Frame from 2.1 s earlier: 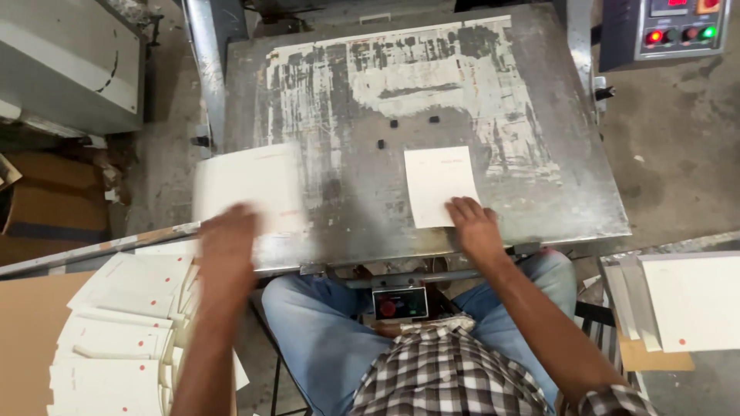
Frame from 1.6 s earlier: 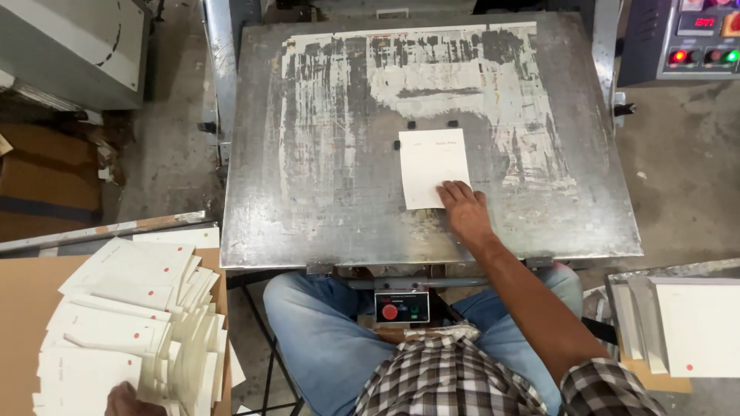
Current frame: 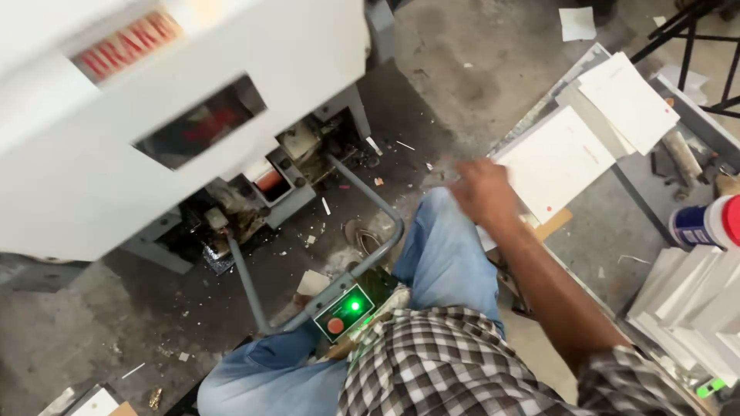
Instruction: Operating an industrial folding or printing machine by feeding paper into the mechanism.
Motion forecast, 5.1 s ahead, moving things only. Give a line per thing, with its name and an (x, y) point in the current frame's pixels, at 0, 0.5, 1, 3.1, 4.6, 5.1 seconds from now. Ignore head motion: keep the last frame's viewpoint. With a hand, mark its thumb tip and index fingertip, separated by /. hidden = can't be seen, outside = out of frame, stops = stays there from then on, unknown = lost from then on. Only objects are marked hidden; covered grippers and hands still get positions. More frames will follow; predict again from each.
white printed paper sheet: (555, 163) (561, 164) (553, 165) (280, 193) hidden hidden
right hand: (448, 189)/(456, 167) (522, 203)/(541, 169) (526, 201)/(540, 171) (324, 212)/(302, 201) (471, 188)/(482, 159) (527, 201)/(541, 168)

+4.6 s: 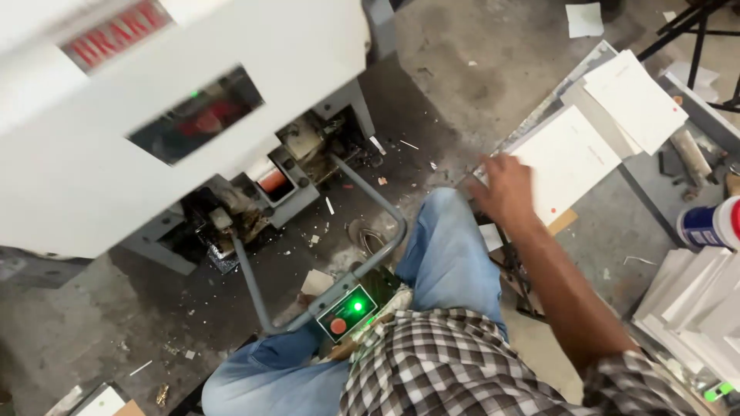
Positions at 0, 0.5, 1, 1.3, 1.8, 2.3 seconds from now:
white printed paper sheet: hidden hidden hidden (191, 90) (276, 192) (171, 268)
white printed paper sheet: (560, 163) (563, 159) (560, 161) (569, 160) (599, 129) (326, 188)
right hand: (469, 187)/(480, 158) (527, 200)/(541, 166) (530, 202)/(540, 168) (536, 203)/(544, 181) (599, 157)/(598, 161) (370, 210)/(345, 197)

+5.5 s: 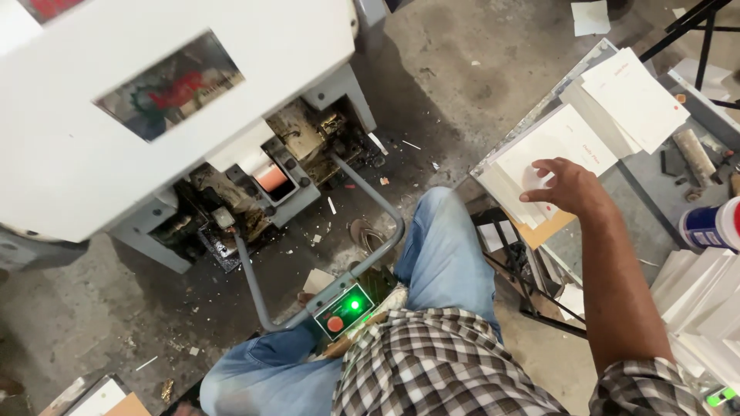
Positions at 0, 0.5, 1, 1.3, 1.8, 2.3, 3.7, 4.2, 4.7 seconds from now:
white printed paper sheet: hidden (240, 143) (271, 182) (262, 196) outside outside hidden hidden hidden
white printed paper sheet: (555, 155) (573, 155) (596, 126) (392, 102) (285, 183) (276, 183) hidden hidden hidden
right hand: (522, 201)/(536, 169) (566, 192)/(564, 198) (611, 148)/(613, 148) (437, 152)/(427, 142) (329, 203)/(308, 191) (320, 201)/(300, 190) (429, 180)/(434, 163) (529, 200)/(545, 170) (533, 204)/(545, 171)

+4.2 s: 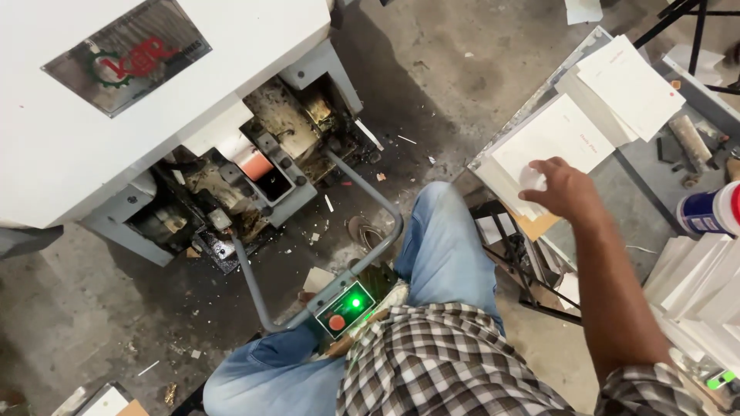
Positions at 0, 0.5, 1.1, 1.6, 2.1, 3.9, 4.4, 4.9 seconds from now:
white printed paper sheet: hidden hidden (247, 190) (222, 212) outside hidden hidden hidden
white printed paper sheet: (552, 149) (552, 153) (593, 126) (442, 85) (289, 184) hidden hidden hidden
white printed paper sheet: hidden hidden (539, 162) (539, 162) (539, 162) (539, 162) (557, 142) (560, 145)
right hand: (522, 196)/(537, 167) (526, 201)/(537, 168) (593, 173)/(592, 165) (467, 141)/(463, 133) (334, 204)/(309, 194) (408, 174)/(409, 159) (524, 195)/(542, 169) (534, 193)/(544, 162)

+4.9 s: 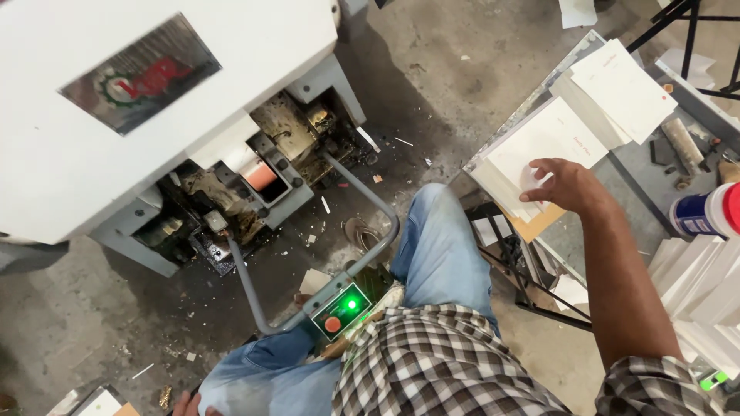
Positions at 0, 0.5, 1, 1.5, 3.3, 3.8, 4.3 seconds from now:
white printed paper sheet: hidden (204, 115) (261, 191) (98, 301) hidden hidden hidden
white printed paper sheet: (547, 150) (568, 151) (580, 124) (297, 188) (212, 148) hidden hidden
white printed paper sheet: hidden hidden (519, 169) (519, 169) (519, 169) (547, 145) (548, 150)
right hand: (523, 198)/(533, 168) (566, 186)/(563, 188) (589, 163)/(579, 167) (347, 210)/(324, 194) (254, 170)/(250, 145) (488, 188)/(508, 154) (523, 198)/(534, 167)

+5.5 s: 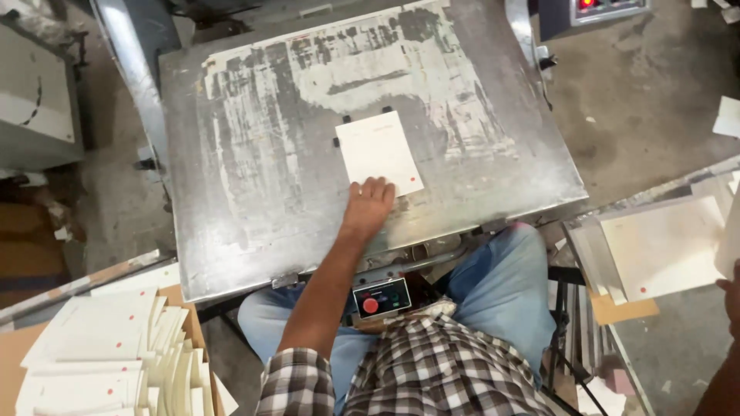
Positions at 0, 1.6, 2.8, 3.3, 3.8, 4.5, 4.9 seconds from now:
white printed paper sheet: (379, 155) outside hidden hidden hidden (79, 403) (79, 403)
white printed paper sheet: (730, 231) (375, 161) hidden hidden hidden (380, 143) (383, 146)
white printed paper sheet: (664, 248) (664, 248) (664, 248) (674, 240) (668, 241) (675, 187) (678, 156)
left hand: (375, 204)/(384, 186) outside unknown
right hand: (729, 264)/(726, 261) (410, 198)/(396, 175) (539, 206)/(552, 192) (624, 278)/(657, 257) (624, 281)/(647, 254) unknown

